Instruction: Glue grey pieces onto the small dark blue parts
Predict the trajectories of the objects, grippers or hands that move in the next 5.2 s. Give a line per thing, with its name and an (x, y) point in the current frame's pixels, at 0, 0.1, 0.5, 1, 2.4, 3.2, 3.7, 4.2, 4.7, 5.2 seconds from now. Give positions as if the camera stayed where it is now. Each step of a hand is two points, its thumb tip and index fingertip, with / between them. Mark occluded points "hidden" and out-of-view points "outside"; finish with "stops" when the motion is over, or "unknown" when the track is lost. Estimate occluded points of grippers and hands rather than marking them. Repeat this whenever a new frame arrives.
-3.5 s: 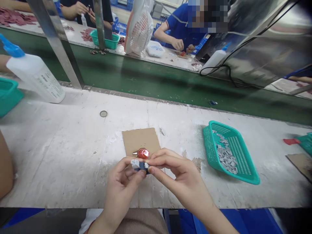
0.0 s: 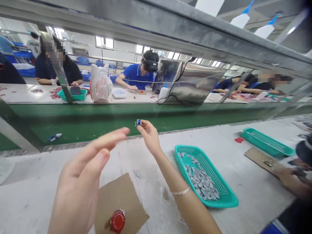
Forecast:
dark blue part with grey tip: (139, 122) (142, 136) (158, 160) (153, 174) (52, 207) hidden hidden hidden hidden hidden
small grey piece: hidden hidden hidden hidden (110, 221) (138, 183) (106, 207) (105, 227) (108, 224) (119, 177)
left hand: (111, 144)/(114, 130) (124, 139)/(123, 128) (151, 154)/(144, 146) (148, 158)/(142, 156) (84, 191)/(88, 173) (107, 195)/(109, 183) (109, 211)/(106, 197) (107, 225)/(107, 209) (112, 222)/(113, 211) (125, 173)/(125, 158)
right hand: (139, 126)/(138, 122) (138, 141)/(136, 131) (185, 145)/(179, 144) (181, 151)/(184, 154) (114, 220)/(108, 230) (135, 187)/(136, 176) (110, 213)/(103, 208) outside/(109, 223) (99, 199)/(94, 197) (149, 172)/(132, 167)

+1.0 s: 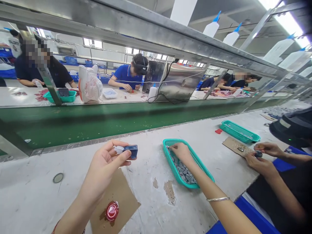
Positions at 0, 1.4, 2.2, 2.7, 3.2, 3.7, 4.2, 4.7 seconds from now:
dark blue part with grey tip: (129, 152) (39, 188) (38, 204) hidden hidden hidden hidden (87, 137)
small grey piece: hidden (103, 209) (121, 165) (93, 180) (92, 193) (95, 192) (109, 167) hidden
left hand: (132, 147)/(129, 147) (74, 172)/(78, 160) (95, 175)/(97, 167) (96, 185)/(94, 176) (94, 193)/(94, 183) (98, 190)/(100, 185) (113, 162)/(114, 151) (87, 136)/(82, 133)
right hand: (169, 144)/(171, 146) (107, 208)/(102, 218) (118, 168)/(120, 160) (96, 184)/(90, 180) (87, 202)/(96, 191) (86, 171)/(83, 174) (133, 159)/(120, 158) (176, 156)/(172, 155)

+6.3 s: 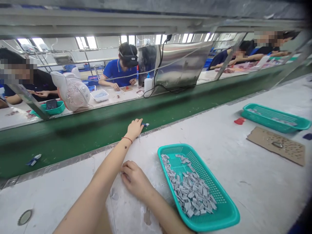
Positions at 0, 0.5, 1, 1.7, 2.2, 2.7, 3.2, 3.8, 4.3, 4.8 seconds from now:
dark blue part with grey tip: (144, 125) (113, 145) outside outside outside outside outside outside outside outside
small grey piece: hidden hidden (121, 169) (118, 174) (80, 229) outside outside outside outside outside
left hand: (143, 125)/(143, 121) (126, 142)/(124, 139) (58, 226)/(60, 213) outside/(67, 224) outside/(66, 226) outside outside/(49, 228) outside outside outside
right hand: (124, 174)/(117, 173) (124, 173)/(118, 168) (123, 171)/(121, 169) (120, 175)/(117, 172) (82, 229)/(80, 229) outside outside outside outside outside

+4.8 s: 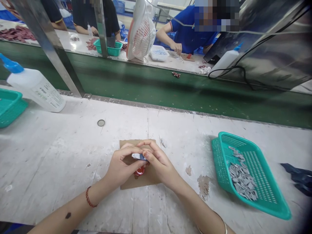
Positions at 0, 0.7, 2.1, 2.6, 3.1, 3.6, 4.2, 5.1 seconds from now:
dark blue part with grey tip: (140, 157) (138, 157) (116, 92) (116, 92) (116, 92) (116, 92) (116, 92) hidden
small grey piece: hidden hidden (244, 145) (196, 148) (151, 152) (150, 154) (140, 166) (138, 168)
left hand: (146, 159)/(148, 155) (146, 161)/(146, 155) (136, 124)/(139, 124) (137, 145)/(140, 141) (135, 144)/(138, 140) stops
right hand: (143, 150)/(138, 148) (155, 150)/(141, 149) (247, 147)/(239, 142) (154, 154)/(148, 156) (155, 153)/(151, 150) (154, 155)/(152, 157) (145, 166)/(138, 165) (142, 167)/(136, 166)

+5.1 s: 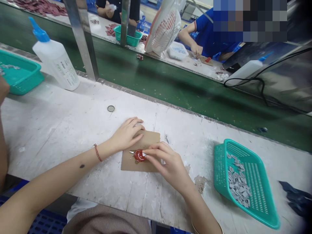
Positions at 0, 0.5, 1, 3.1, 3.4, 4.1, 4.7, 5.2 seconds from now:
dark blue part with grey tip: (263, 129) (263, 129) (263, 129) (259, 123) (292, 125) (168, 117) (156, 113) (152, 116)
small grey piece: (144, 154) (160, 143) (168, 140) hidden hidden (196, 118) (168, 118) (155, 119)
left hand: (143, 134)/(145, 131) (142, 134)/(144, 132) (143, 135)/(146, 132) (240, 123)/(236, 120) (260, 126)/(260, 118) (162, 118)/(154, 117) (156, 120)/(152, 115) (155, 121)/(150, 117)
right hand: (148, 154)/(142, 152) (161, 143)/(158, 142) (169, 139)/(165, 138) outside (255, 136)/(246, 130) (198, 118)/(194, 117) (171, 118)/(167, 117) (157, 120)/(155, 119)

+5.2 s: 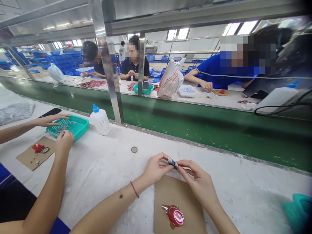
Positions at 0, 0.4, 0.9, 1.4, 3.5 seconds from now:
dark blue part with grey tip: (173, 163) (172, 164) (181, 174) (181, 176) (148, 124)
small grey piece: (176, 165) (175, 166) (185, 178) (186, 182) hidden
left hand: (177, 168)/(170, 162) (177, 169)/(172, 164) (180, 177)/(177, 172) (185, 181)/(178, 174) (69, 133)/(77, 132)
right hand: (179, 166)/(176, 165) (178, 167)/(175, 167) (185, 167)/(180, 171) (186, 169)/(181, 173) (224, 166)/(213, 163)

